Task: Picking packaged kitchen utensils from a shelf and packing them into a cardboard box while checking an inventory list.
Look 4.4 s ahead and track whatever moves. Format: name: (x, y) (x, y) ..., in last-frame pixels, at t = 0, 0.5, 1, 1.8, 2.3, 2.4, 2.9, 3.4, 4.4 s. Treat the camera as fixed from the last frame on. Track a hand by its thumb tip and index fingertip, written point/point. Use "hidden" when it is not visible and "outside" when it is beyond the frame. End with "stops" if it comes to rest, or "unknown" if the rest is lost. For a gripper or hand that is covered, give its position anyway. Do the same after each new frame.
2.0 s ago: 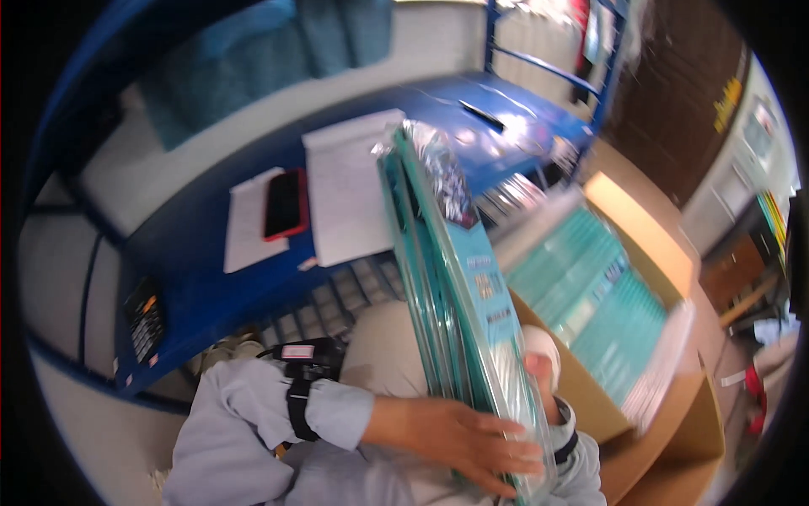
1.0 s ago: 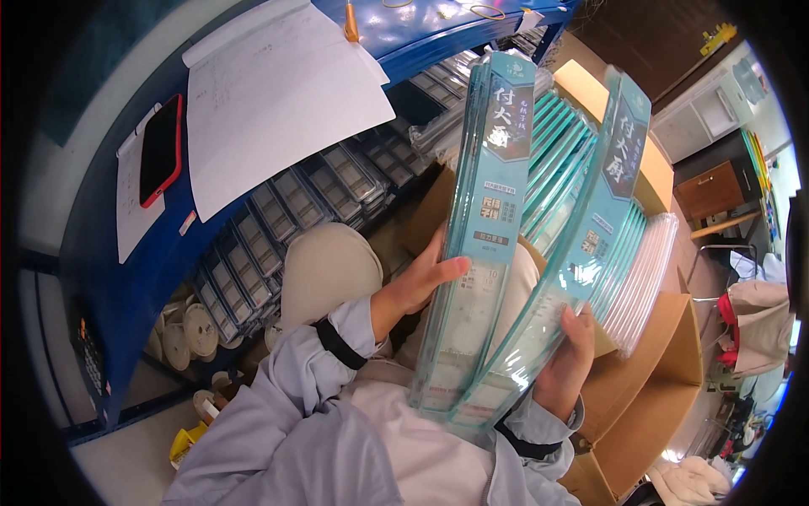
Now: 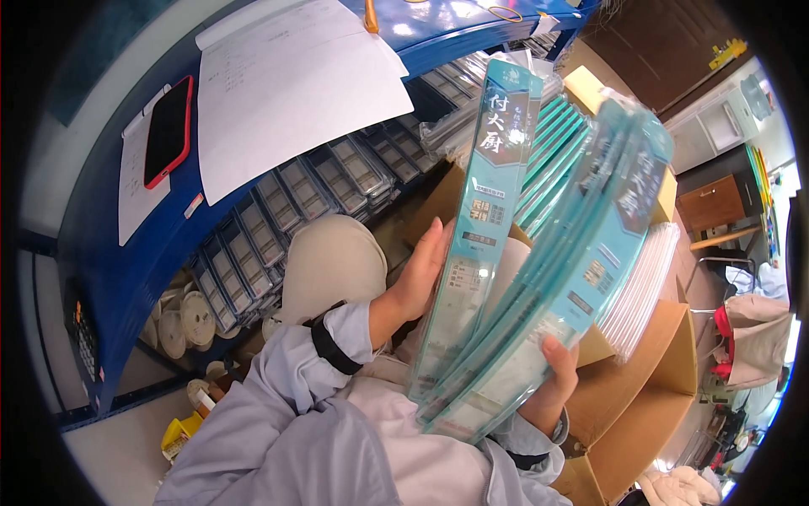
bundle of long teal utensil packages: (556, 268) (561, 271) (587, 285) (611, 220) (586, 210) (583, 208) (588, 209) (588, 209) hidden
left hand: (446, 222)/(483, 219) (454, 214)/(488, 208) (561, 290)/(556, 274) (541, 256)/(550, 244) (553, 231)/(559, 204) (554, 238)/(562, 208) (551, 247)/(558, 220) (534, 255)/(537, 239) (319, 139)/(319, 69)
right hand: (555, 341)/(548, 298) (562, 341)/(543, 306) (579, 342)/(557, 311) (606, 220)/(615, 222) (561, 208)/(595, 213) (561, 207)/(592, 212) (562, 214)/(592, 218) (539, 260)/(567, 257) (395, 13)/outside

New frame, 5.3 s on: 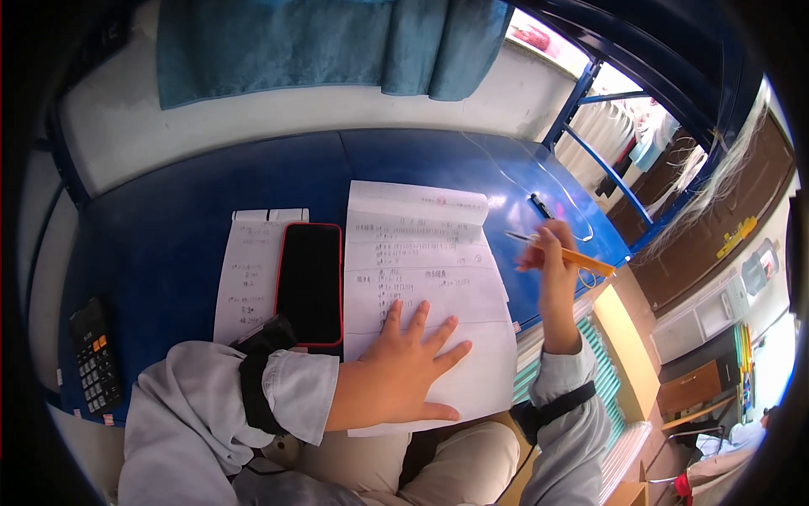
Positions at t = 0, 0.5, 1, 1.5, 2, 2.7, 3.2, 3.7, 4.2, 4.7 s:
orange pen: (566, 256) (532, 263) (525, 257) (533, 259) (537, 258) (541, 261) (513, 248) (537, 388) (483, 382) (490, 381)
left hand: (455, 415)/(465, 343) (458, 395)/(461, 332) (471, 380)/(470, 318) (471, 380)/(472, 319) unknown
right hand: (540, 234)/(538, 234) (479, 250)/(492, 275) (480, 262)/(489, 275) (485, 260)/(494, 274) (490, 260)/(500, 275) (491, 252)/(495, 269) (477, 235)/(476, 253) (547, 365)/(549, 359) (492, 384)/(503, 384) (496, 380)/(511, 386)

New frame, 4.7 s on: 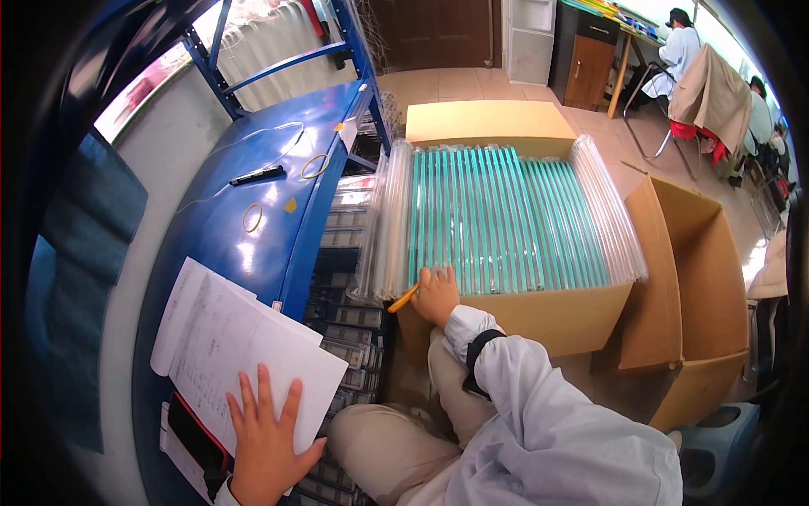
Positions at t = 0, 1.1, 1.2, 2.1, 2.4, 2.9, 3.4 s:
orange pen: (406, 297) (427, 282) (434, 278) (463, 273) (481, 268) (451, 239) (282, 247)
right hand: (409, 291)/(426, 277) (435, 280)/(452, 267) (444, 277)/(456, 267) (473, 276)/(489, 261) (487, 274)/(504, 260) (439, 242)/(452, 229) (279, 229)/(265, 213)

